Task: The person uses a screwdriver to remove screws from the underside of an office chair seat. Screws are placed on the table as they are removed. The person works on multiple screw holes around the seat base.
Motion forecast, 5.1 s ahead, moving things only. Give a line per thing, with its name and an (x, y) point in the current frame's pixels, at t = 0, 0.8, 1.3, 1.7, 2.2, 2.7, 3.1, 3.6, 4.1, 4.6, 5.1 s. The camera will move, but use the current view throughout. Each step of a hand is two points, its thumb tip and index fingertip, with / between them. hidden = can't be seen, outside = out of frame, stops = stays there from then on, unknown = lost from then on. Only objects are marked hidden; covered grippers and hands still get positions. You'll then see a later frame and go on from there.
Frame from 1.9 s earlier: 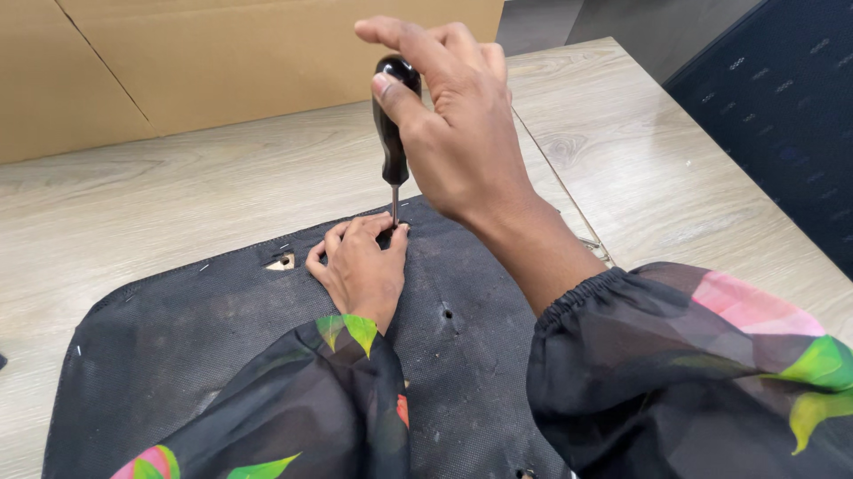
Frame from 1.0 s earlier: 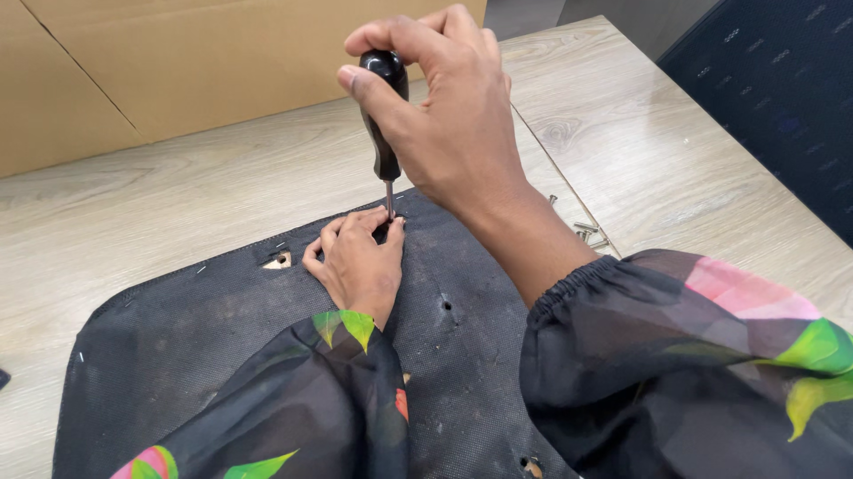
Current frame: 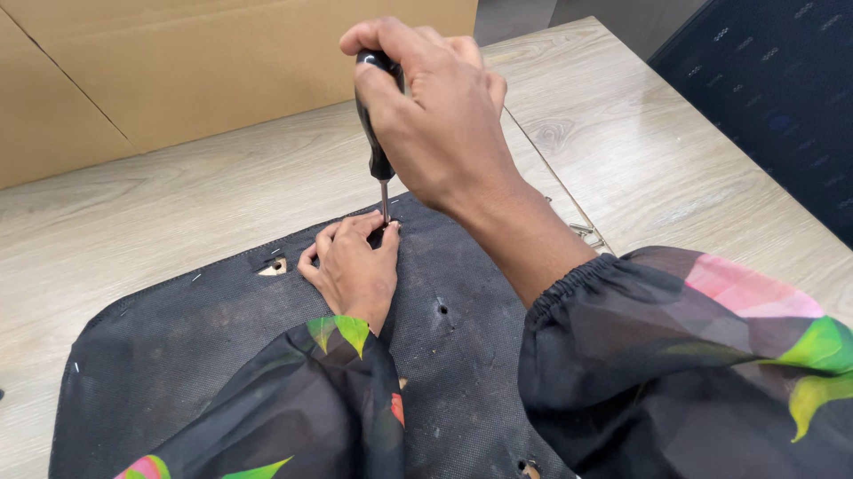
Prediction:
right hand: (366, 74)/(351, 50) (342, 89)/(345, 55) (332, 81)/(358, 52) (356, 78)/(336, 41) (350, 75)/(355, 38) (349, 79)/(344, 53) (358, 85)/(349, 26) (362, 73)/(361, 37) (351, 81)/(352, 52) (337, 73)/(353, 48) (332, 75)/(336, 46)

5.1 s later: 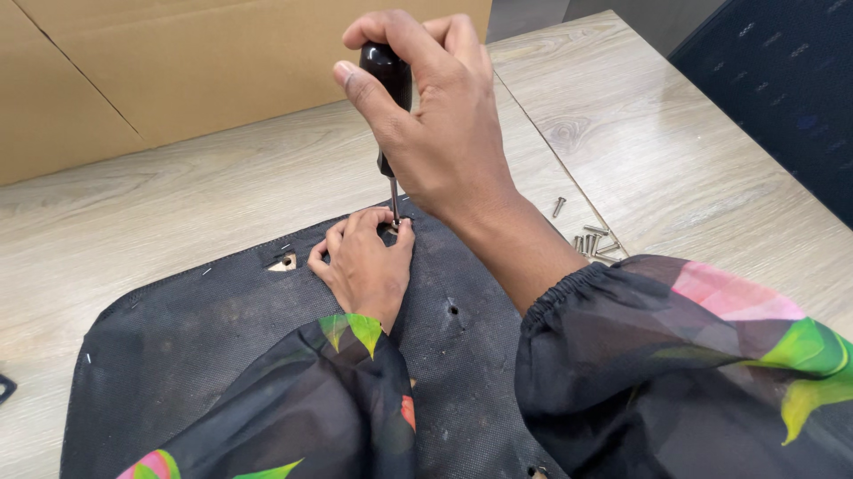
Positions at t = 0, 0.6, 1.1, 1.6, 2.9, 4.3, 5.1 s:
right hand: (345, 71)/(349, 43) (358, 70)/(373, 48) (345, 79)/(346, 52) (351, 72)/(355, 47) (364, 62)/(345, 30) (345, 63)/(348, 36) (375, 46)/(350, 24)

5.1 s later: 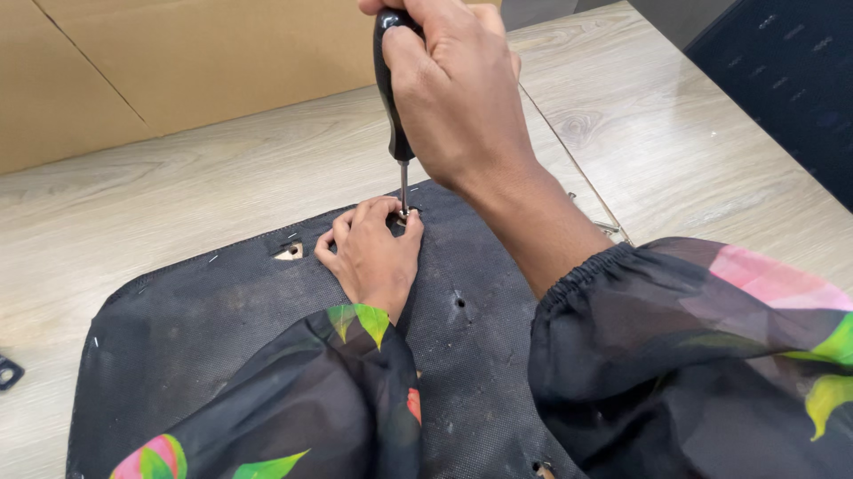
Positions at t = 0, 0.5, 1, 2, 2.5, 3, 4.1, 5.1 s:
right hand: (391, 25)/(367, 2) (366, 25)/(366, 20) (353, 34)/(361, 14) (349, 28)/(358, 21) (331, 37)/(364, 15) (348, 39)/(366, 9) (359, 29)/outside (353, 18)/outside

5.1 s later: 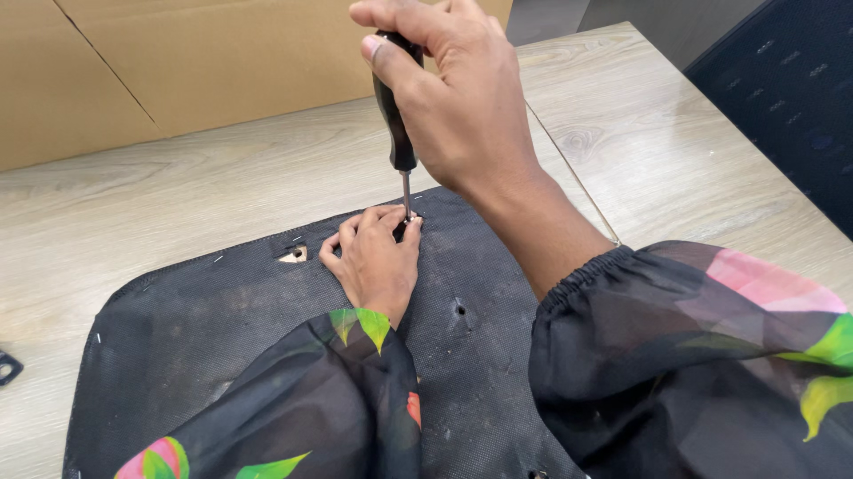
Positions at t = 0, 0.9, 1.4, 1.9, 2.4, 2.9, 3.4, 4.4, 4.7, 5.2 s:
black-handled screwdriver: (399, 126) (411, 129) (415, 123) (400, 125) (421, 136) (431, 145) (412, 139) (445, 161) (419, 140) (432, 155)
right hand: (368, 32)/(357, 4) (406, 37)/(397, 41) (387, 46)/(406, 29) (368, 70)/(380, 41) (421, 91)/(440, 97) (444, 155)/(445, 120) (434, 144)/(403, 142) (405, 153)/(465, 159) (439, 182)/(413, 126) (391, 136)/(448, 147)

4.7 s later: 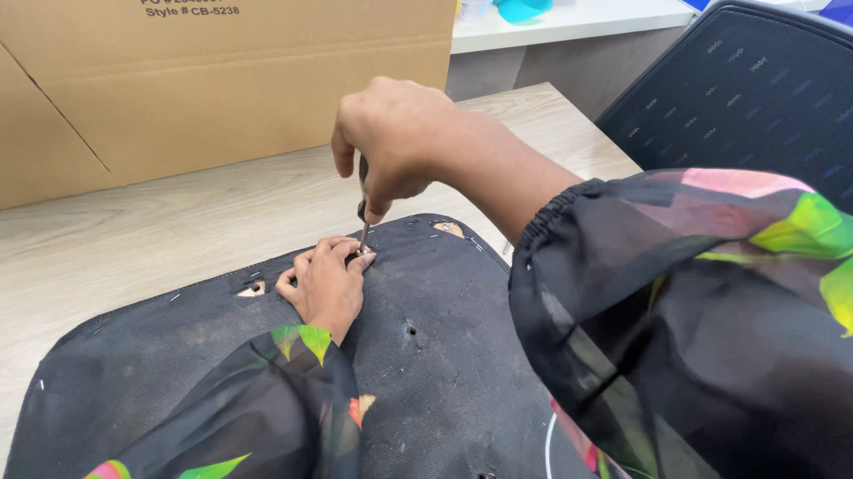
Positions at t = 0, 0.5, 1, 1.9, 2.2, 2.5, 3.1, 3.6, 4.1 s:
black-handled screwdriver: (365, 182) (377, 195) (367, 175) (329, 187) (355, 184) (369, 189) (383, 194) (386, 185) (367, 176)
right hand: (385, 218)/(361, 170) (340, 179)/(392, 188) (380, 202)/(323, 140) (348, 219)/(314, 182) (296, 153)/(374, 176) (385, 184)/(360, 159) (368, 190)/(377, 160) (340, 147)/(410, 171) (379, 210)/(349, 142)

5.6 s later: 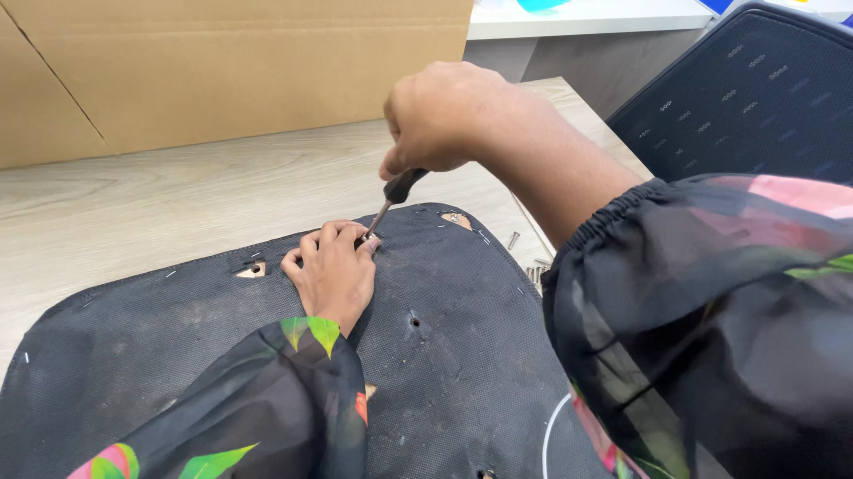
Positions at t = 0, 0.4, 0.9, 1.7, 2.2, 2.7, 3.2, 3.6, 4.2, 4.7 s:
black-handled screwdriver: (404, 180) (368, 156) (375, 177) (370, 166) (374, 172) (407, 180) (382, 175) (394, 167) (385, 178) (371, 181)
left hand: (372, 243)/(365, 235) (372, 243)/(364, 236) (380, 246)/(363, 237) (375, 243)/(365, 237) (377, 242)/(365, 235) (373, 245)/(361, 237) (375, 244)/(363, 235) (370, 249)/(355, 233) (404, 333)/(341, 266) (404, 386)/(335, 293)
right hand: (381, 180)/(411, 144) (377, 200)/(363, 132) (320, 155)/(393, 169) (329, 162)/(389, 164) (377, 203)/(366, 157) (402, 180)/(435, 153) (322, 123)/(357, 111) (373, 81)/(412, 93) (385, 196)/(390, 147) (334, 175)/(381, 140)

